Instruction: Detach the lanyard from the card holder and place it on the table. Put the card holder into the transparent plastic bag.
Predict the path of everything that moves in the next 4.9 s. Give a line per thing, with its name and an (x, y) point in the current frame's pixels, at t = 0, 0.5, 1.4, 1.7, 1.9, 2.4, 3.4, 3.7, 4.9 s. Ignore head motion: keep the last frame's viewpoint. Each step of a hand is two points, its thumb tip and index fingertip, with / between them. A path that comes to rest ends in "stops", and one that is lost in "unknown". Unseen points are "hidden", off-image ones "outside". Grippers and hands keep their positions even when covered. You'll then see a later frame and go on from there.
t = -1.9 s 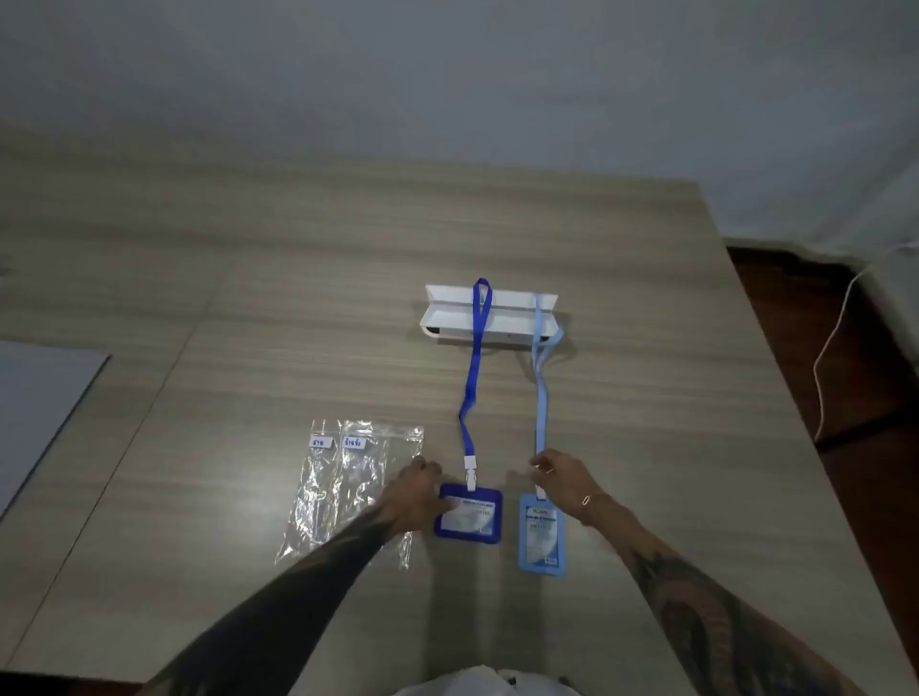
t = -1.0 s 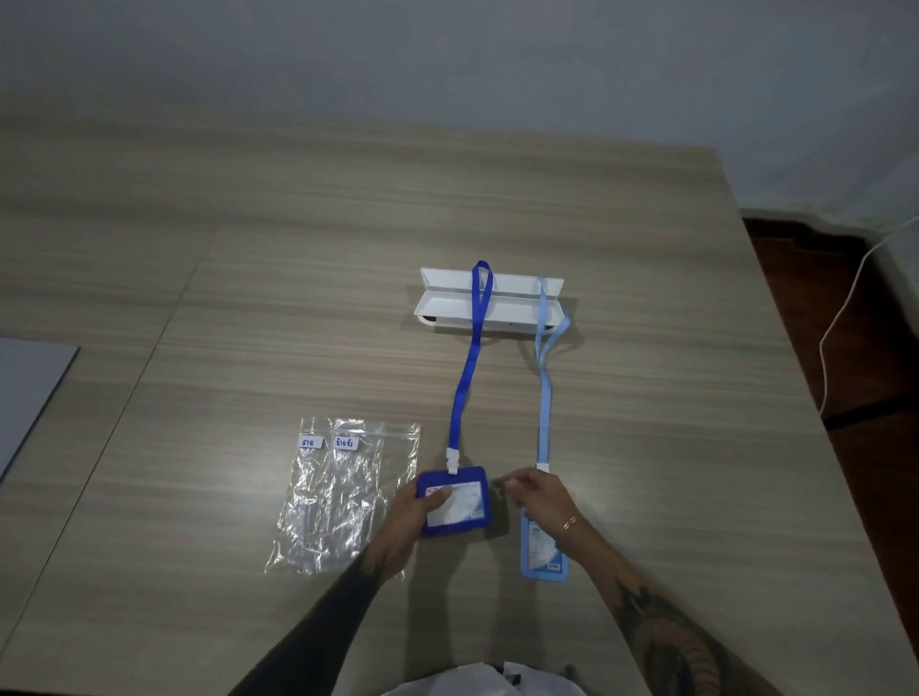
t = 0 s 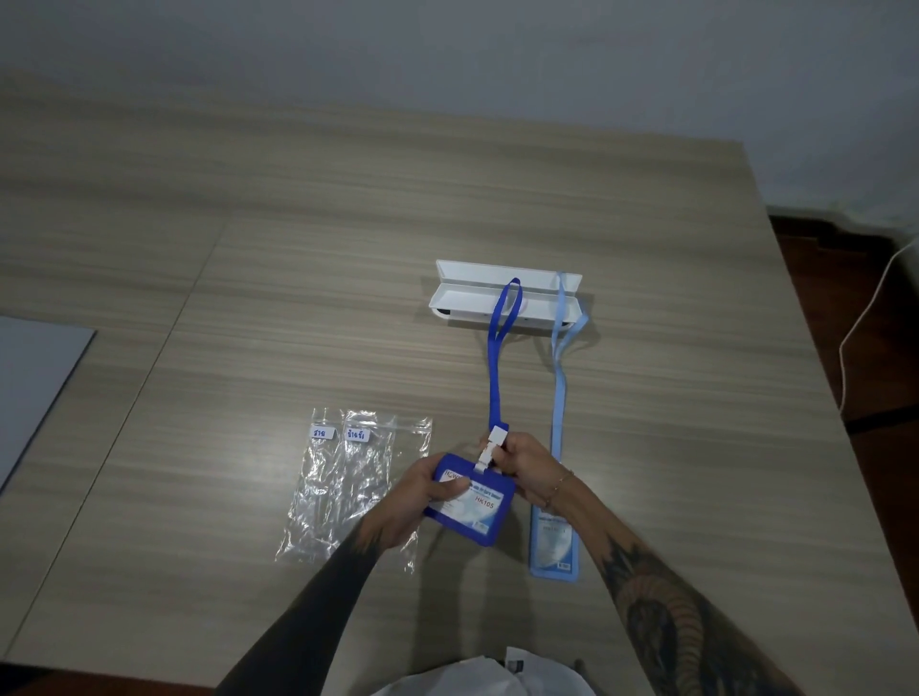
dark blue card holder: (471, 499) (469, 517) (466, 515) (466, 515) (466, 515) (466, 515) (475, 516) (469, 515) (504, 433)
light blue card holder: (554, 544) (554, 544) (558, 533) (552, 525) (551, 528) (552, 524) (571, 555) stops
light blue lanyard: (560, 373) (560, 373) (575, 374) (598, 386) (606, 385) (607, 387) (621, 383) (619, 401) (619, 401)
clear zip bag with longer label: (381, 479) (381, 479) (381, 479) (381, 479) (381, 479) (381, 479) (381, 479) (376, 485) (454, 497)
left hand: (472, 484)/(474, 472) (468, 509)/(458, 493) (555, 512)/(545, 499) (548, 499)/(550, 506) (546, 496)/(553, 507) (549, 495)/(549, 502) (497, 498)/(493, 493) (420, 469)/(415, 469) (446, 484)/(434, 470)
right hand: (486, 450)/(481, 456) (497, 455)/(497, 449) (561, 481)/(562, 489) (562, 477)/(559, 479) (570, 482)/(560, 483) (579, 487)/(577, 486) (577, 466)/(567, 469) (476, 529)/(491, 486) (545, 419)/(541, 405)

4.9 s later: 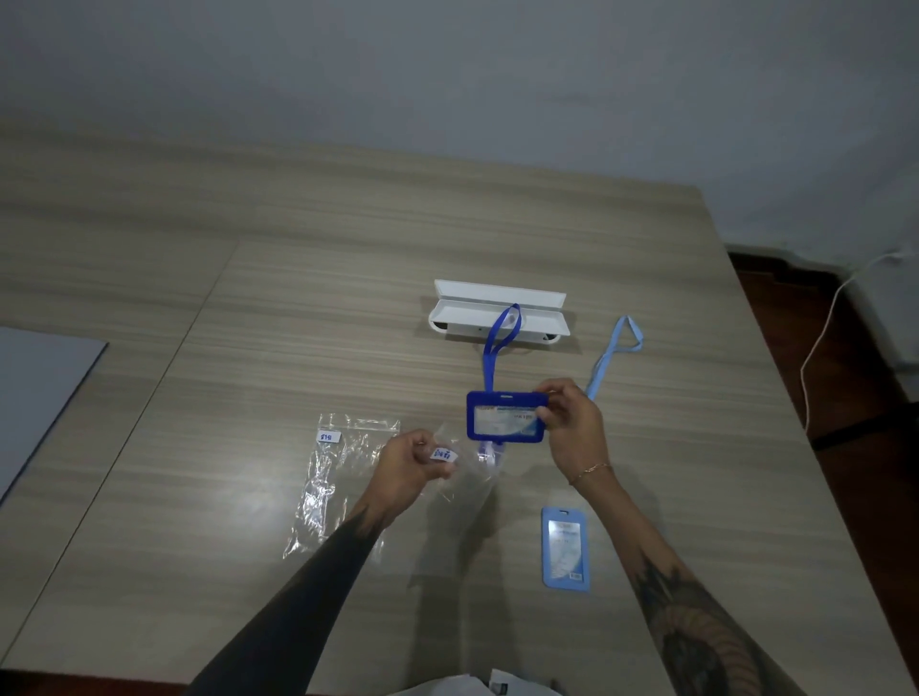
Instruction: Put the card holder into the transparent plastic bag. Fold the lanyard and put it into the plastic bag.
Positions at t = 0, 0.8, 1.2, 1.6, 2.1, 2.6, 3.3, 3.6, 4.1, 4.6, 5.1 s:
dark blue card holder: (507, 416) (465, 531) (461, 526) (460, 523) (474, 508) (464, 508) hidden hidden hidden hidden hidden
light blue card holder: (566, 548) (566, 548) (560, 566) (577, 441) (502, 452) (471, 499) (461, 561) stops
clear zip bag with longer label: (459, 485) (473, 494) (469, 490) (470, 488) (479, 479) (482, 469) (454, 526) stops
clear zip bag with short label: (340, 481) (340, 481) (340, 481) (340, 481) (340, 481) (340, 481) (340, 481) (348, 477) (416, 437) (423, 430) (437, 341)
left hand: (452, 474)/(441, 460) (462, 458)/(464, 453) (462, 461)/(463, 458) (472, 472)/(460, 462) (481, 464)/(483, 456) (460, 439)/(478, 445) (419, 463)/(418, 467) (405, 461)/(393, 459) (411, 421)/(416, 410) (425, 415)/(421, 416) (417, 330)/(422, 330)
right hand: (541, 409)/(538, 393) (563, 498)/(552, 478) (553, 562)/(562, 519) (615, 445)/(610, 426) (524, 429)/(509, 422) (490, 505)/(490, 490) (484, 529)/(496, 531) (514, 504)/(511, 508) (526, 440)/(529, 444) (486, 398)/(498, 394) (506, 371)/(507, 369)

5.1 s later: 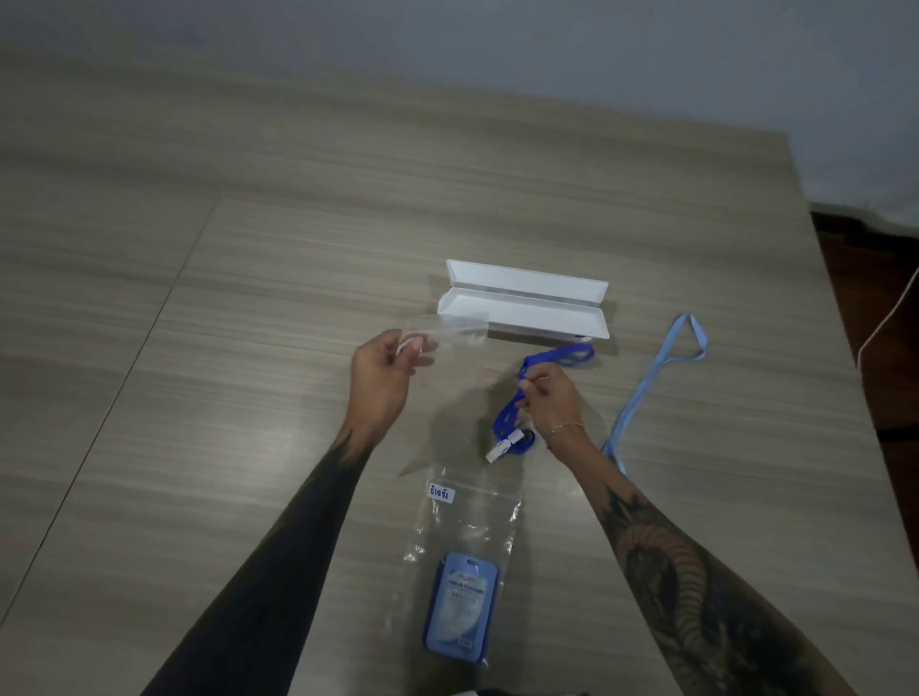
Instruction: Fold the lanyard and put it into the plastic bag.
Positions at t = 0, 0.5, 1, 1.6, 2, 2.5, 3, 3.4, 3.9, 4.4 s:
dark blue lanyard: (523, 397) (532, 427) (528, 423) (527, 437) (564, 423) (556, 426) (535, 497) (543, 464) (562, 413) (562, 440)
light blue lanyard: (643, 389) (643, 389) (643, 389) (643, 389) (643, 389) (643, 389) (643, 389) (643, 389) (633, 407) (604, 460)
clear zip bag with short label: (438, 380) (453, 430) (453, 425) (467, 434) (477, 452) (522, 458) (543, 471) (549, 431) (560, 397) (563, 417)
left hand: (418, 341)/(424, 340) (463, 395)/(455, 378) (441, 381)/(454, 370) (459, 390)/(464, 388) (481, 419)/(464, 401) (539, 443)/(523, 413) (546, 436)/(541, 413) (542, 405)/(547, 389) (548, 383)/(550, 370) (550, 398)/(552, 384)
right hand: (527, 384)/(529, 383) (556, 460)/(546, 447) (548, 416)/(549, 374) (549, 439)/(537, 421) (575, 431)/(569, 418) (563, 411)/(541, 392) (585, 419)/(569, 382) (685, 422)/(673, 398) (673, 381)/(666, 366) (626, 465)/(629, 469)

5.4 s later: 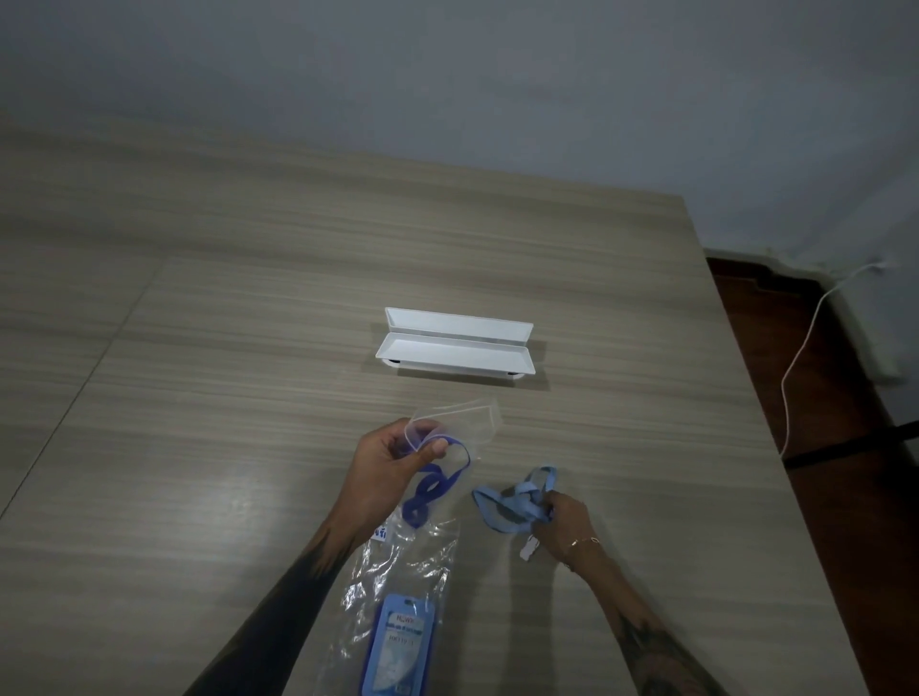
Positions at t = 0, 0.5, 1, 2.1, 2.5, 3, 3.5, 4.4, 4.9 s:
dark blue lanyard: (432, 485) (439, 484) (471, 485) (473, 505) (471, 514) (470, 555) (473, 573) (475, 644) (405, 679)
light blue lanyard: (518, 504) (584, 403) (505, 418) (520, 435) (520, 441) (511, 489) (504, 513) (515, 595) (451, 599)
clear zip bag with short label: (442, 459) (454, 462) (475, 459) (485, 474) (492, 478) (492, 502) (489, 517) (502, 594) (431, 617)
left hand: (441, 446)/(443, 432) (457, 453)/(457, 434) (494, 465)/(495, 439) (502, 460)/(509, 448) (503, 459)/(516, 454) (479, 448)/(492, 436) (456, 470)/(476, 451) (464, 534)/(505, 533) (380, 538)/(422, 547)
right hand: (541, 526)/(541, 520) (574, 424)/(583, 421) (510, 447)/(522, 439) (557, 421)/(534, 411) (543, 437)/(540, 407) (572, 457)/(568, 453) (564, 475)/(548, 484) (584, 538)/(594, 514) (476, 627)/(471, 619)

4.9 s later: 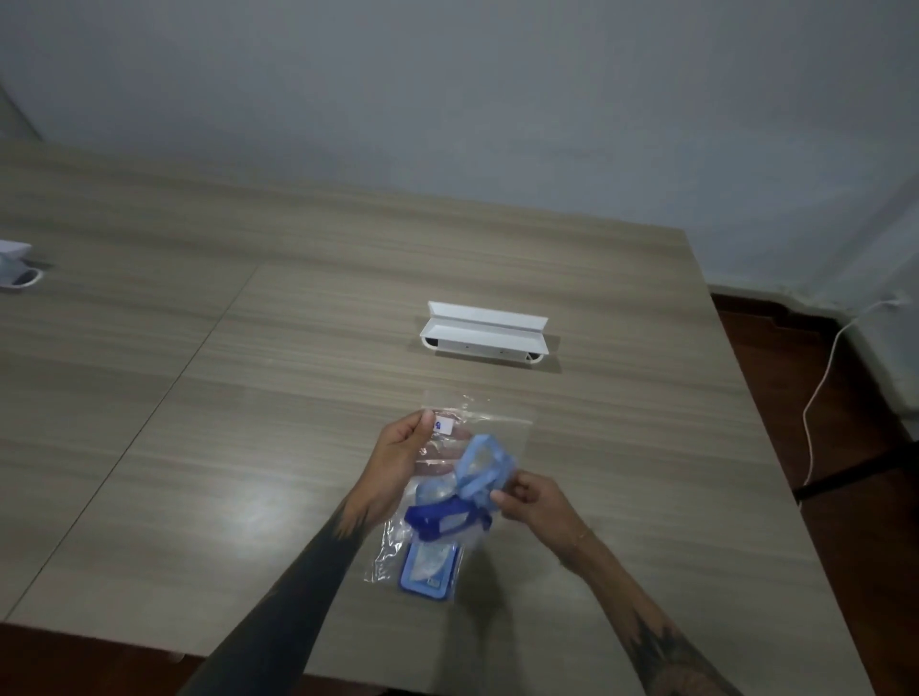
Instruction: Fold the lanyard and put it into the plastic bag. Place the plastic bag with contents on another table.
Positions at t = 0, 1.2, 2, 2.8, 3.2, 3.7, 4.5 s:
dark blue lanyard: (442, 518) (450, 547) (821, 577) outside outside outside outside
light blue lanyard: (477, 471) (480, 504) (891, 542) outside outside outside outside
clear zip bag with longer label: (414, 555) (468, 522) hidden hidden hidden hidden hidden
clear zip bag with short label: (462, 478) (472, 511) (861, 546) outside outside outside outside
left hand: (430, 412)/(458, 424) (436, 502)/(434, 507) (800, 506)/(801, 508) outside outside outside outside
right hand: (494, 497)/(491, 490) (494, 530)/(493, 534) outside outside outside outside outside

